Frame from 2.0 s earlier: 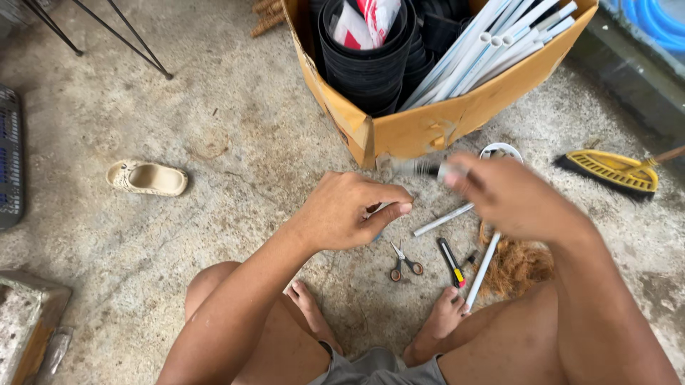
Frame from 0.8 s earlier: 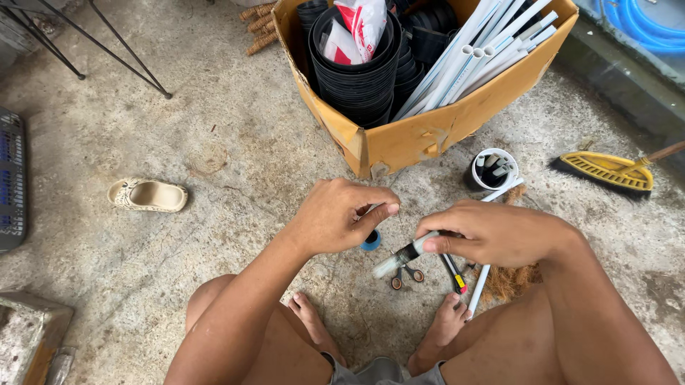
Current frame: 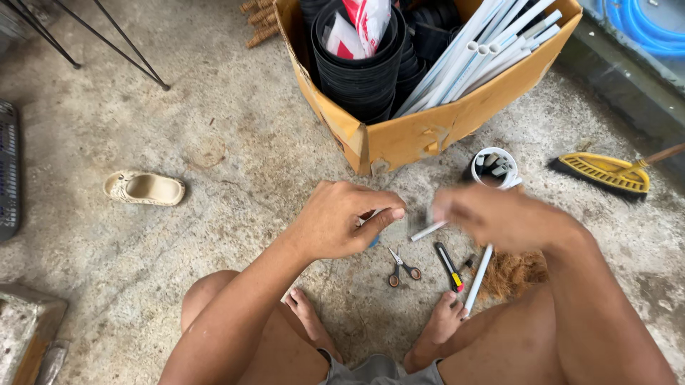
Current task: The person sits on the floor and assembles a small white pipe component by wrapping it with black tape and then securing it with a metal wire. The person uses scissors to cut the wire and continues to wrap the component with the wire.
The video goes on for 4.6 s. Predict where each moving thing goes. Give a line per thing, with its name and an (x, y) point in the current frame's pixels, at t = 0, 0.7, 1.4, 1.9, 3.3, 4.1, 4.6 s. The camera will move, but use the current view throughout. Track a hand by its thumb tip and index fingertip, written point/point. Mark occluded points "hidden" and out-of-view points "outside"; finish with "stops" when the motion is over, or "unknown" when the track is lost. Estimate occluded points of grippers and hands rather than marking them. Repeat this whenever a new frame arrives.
short white pipe with black wrapping: (424, 214) (411, 205) (424, 222) (419, 181) (416, 190) (420, 171) (413, 172)
right hand: (435, 204)/(439, 215) (436, 211)/(429, 219) (440, 211)/(436, 215) (439, 204)/(435, 209) (428, 201)/(433, 204) (438, 197)/(439, 205) (429, 200)/(424, 208)

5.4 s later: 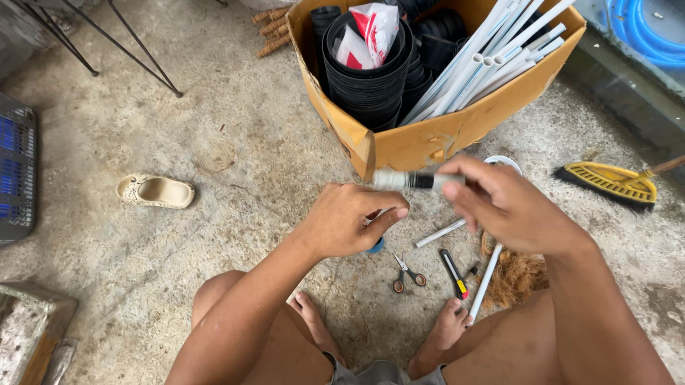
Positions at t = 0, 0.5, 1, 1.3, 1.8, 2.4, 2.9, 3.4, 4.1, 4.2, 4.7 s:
short white pipe with black wrapping: (421, 181) (405, 216) (403, 243) (408, 226) (408, 255) (406, 230) (410, 255) (410, 241) (416, 245) (425, 175) (421, 192)
left hand: (399, 218)/(400, 214) (398, 215)/(399, 214) (388, 226)/(405, 212) (399, 215)/(402, 209) (403, 212)/(402, 212) (399, 216)/(401, 213) (400, 210)/(399, 210) (400, 211)/(398, 211) (404, 215)/(405, 211) stops
right hand: (435, 209)/(431, 217) (428, 219)/(423, 225) (425, 232)/(428, 237) (432, 226)/(432, 234) (423, 239)/(426, 244) (431, 226)/(432, 235) (423, 238)/(430, 242) (428, 222)/(437, 227) (441, 223)/(439, 232) (448, 198)/(443, 204) (438, 206)/(439, 220)

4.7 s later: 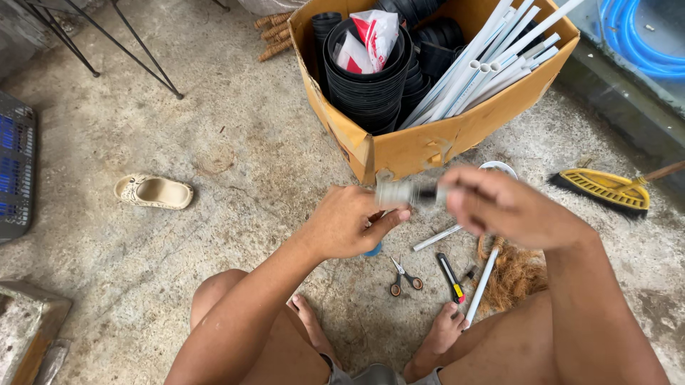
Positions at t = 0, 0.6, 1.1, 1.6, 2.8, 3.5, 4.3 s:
short white pipe with black wrapping: (423, 194) (424, 176) (422, 207) (418, 240) (425, 181) (415, 253) (422, 231)
right hand: (440, 208)/(441, 222) (443, 204)/(440, 215) (441, 215)/(438, 223) (441, 225)/(444, 235) (443, 206)/(438, 217) (440, 230)/(435, 239) (437, 218)/(438, 224)

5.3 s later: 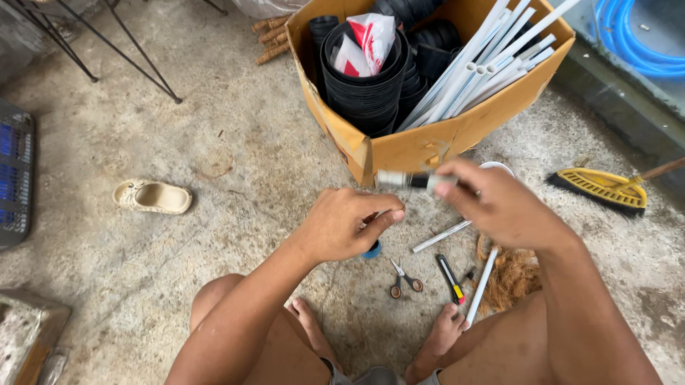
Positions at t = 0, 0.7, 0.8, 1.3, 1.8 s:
short white pipe with black wrapping: (418, 181) (412, 207) (418, 206) (422, 183) (420, 223)
right hand: (439, 206)/(432, 214) (431, 220)/(426, 228) (431, 215)/(437, 221) (440, 209)/(434, 212) (431, 242)/(442, 241)

